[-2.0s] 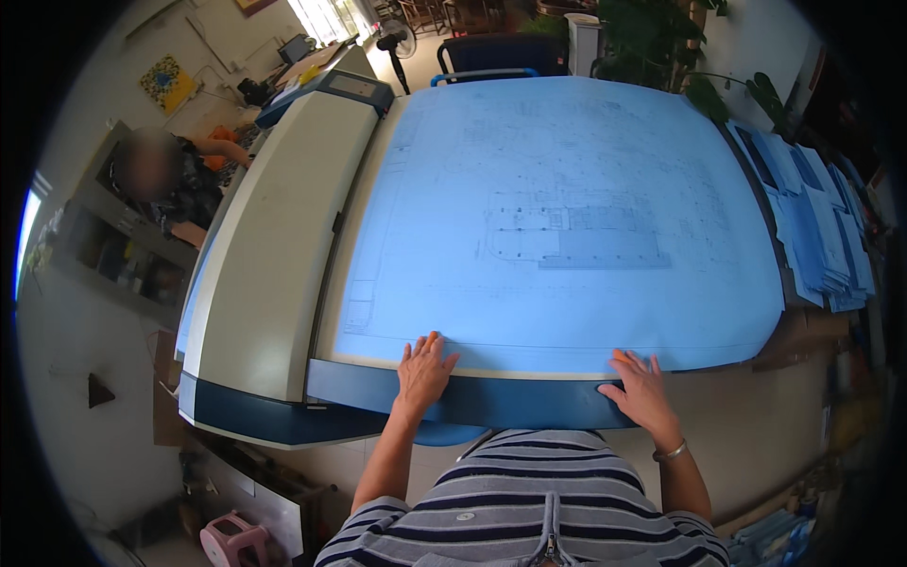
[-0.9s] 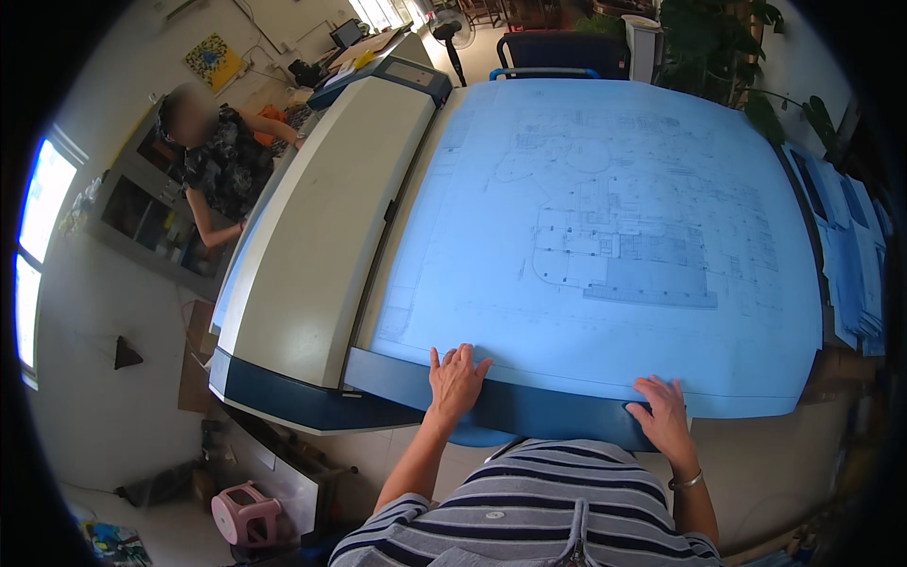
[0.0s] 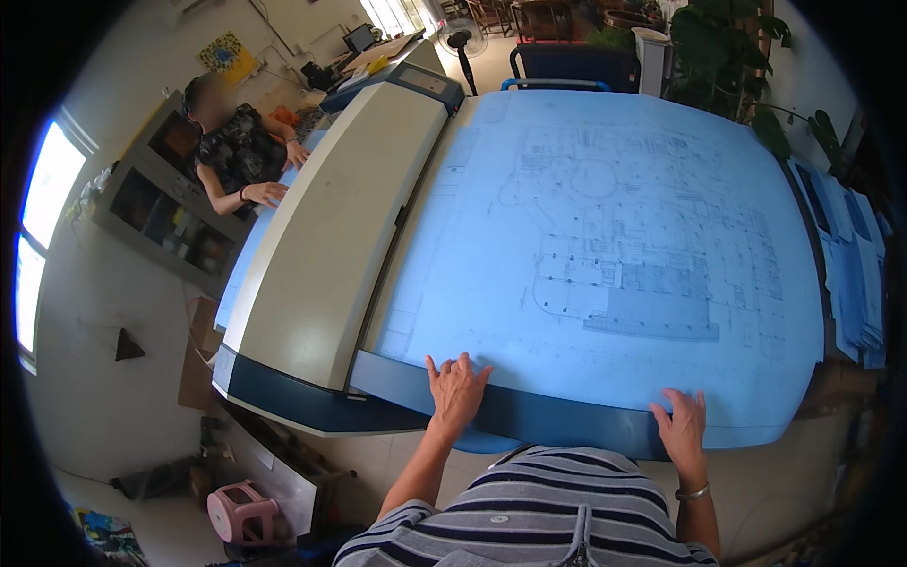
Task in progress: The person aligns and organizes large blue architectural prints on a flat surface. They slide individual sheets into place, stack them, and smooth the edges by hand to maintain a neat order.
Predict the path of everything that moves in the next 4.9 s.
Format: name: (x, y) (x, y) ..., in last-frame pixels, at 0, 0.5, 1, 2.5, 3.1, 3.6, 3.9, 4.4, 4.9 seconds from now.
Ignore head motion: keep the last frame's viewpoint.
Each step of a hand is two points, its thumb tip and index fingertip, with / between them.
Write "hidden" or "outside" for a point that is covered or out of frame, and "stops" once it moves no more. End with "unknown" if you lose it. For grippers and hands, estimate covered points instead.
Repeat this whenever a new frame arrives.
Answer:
large blue floor plan print with shaded block: (607, 255) (607, 253) (609, 249) (607, 250) (621, 252) (660, 260) (672, 261) (710, 265) (719, 264)
left hand: (489, 370)/(465, 359) (478, 366)/(456, 360) (493, 371)/(469, 355) (496, 374)/(476, 355) (499, 369)/(471, 356) (573, 384)/(538, 373) (600, 389)/(565, 378) (661, 396)/(627, 385) (666, 395)/(632, 392)
right hand: (653, 410)/(665, 396) (648, 415)/(661, 402) (641, 420)/(655, 403) (639, 425)/(654, 405) (646, 433)/(655, 409) (710, 437)/(717, 414) (726, 440)/(733, 417) (762, 437)/(767, 415) (776, 432)/(781, 410)

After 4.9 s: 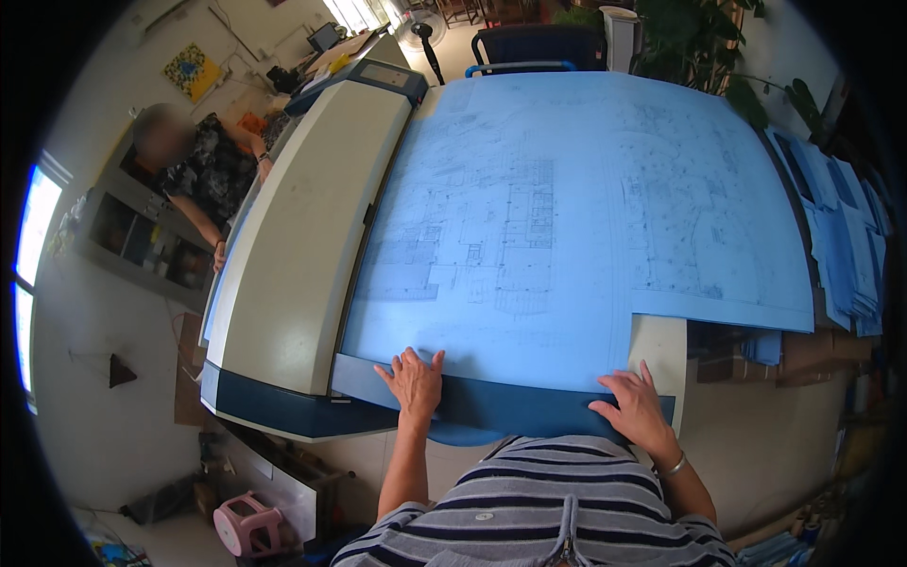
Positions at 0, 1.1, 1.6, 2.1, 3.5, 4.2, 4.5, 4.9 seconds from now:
large blue floor plan print with shaded block: (479, 227) (468, 223) (447, 222) (419, 229) hidden hidden hidden hidden
large blue print with fine line drawing: (694, 213) (694, 213) (694, 213) (694, 213) (625, 179) (612, 201) (610, 212) (607, 218)
left hand: (445, 357)/(412, 354) (495, 361)/(460, 355) (495, 362)/(461, 354) (491, 356)/(461, 345) (506, 286)/(509, 272) (482, 346)/(485, 338) (487, 350)/(483, 336) (487, 351)/(472, 347)
right hand: (596, 408)/(605, 382) (654, 365)/(655, 343) (657, 319)/(654, 299) (651, 308)/(646, 301) (656, 294)/(648, 284) (660, 359)/(651, 345) (652, 372)/(656, 353) (647, 382)/(656, 361)

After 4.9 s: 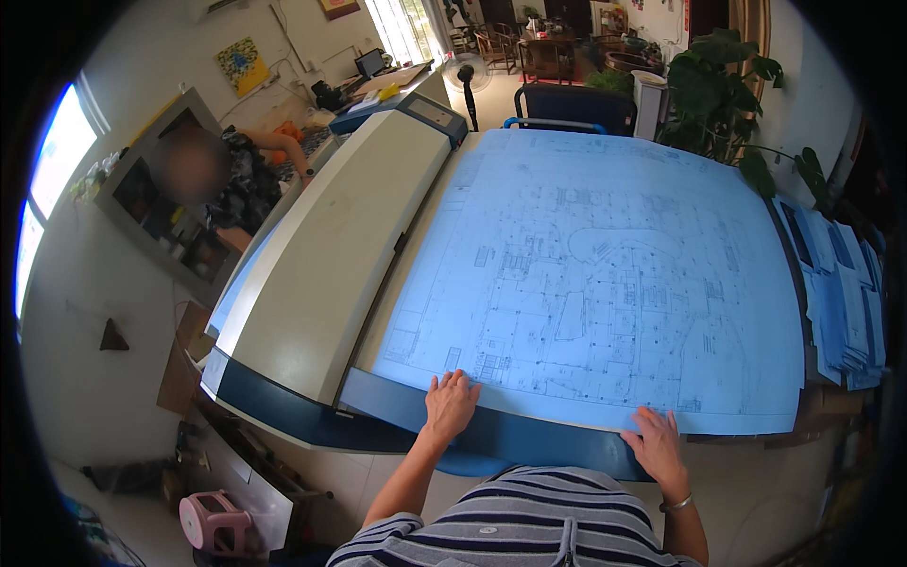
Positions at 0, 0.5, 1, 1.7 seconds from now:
left hand: (477, 387)/(464, 382) (476, 388)/(460, 387) (470, 392)/(453, 391) (461, 395)/(443, 384)

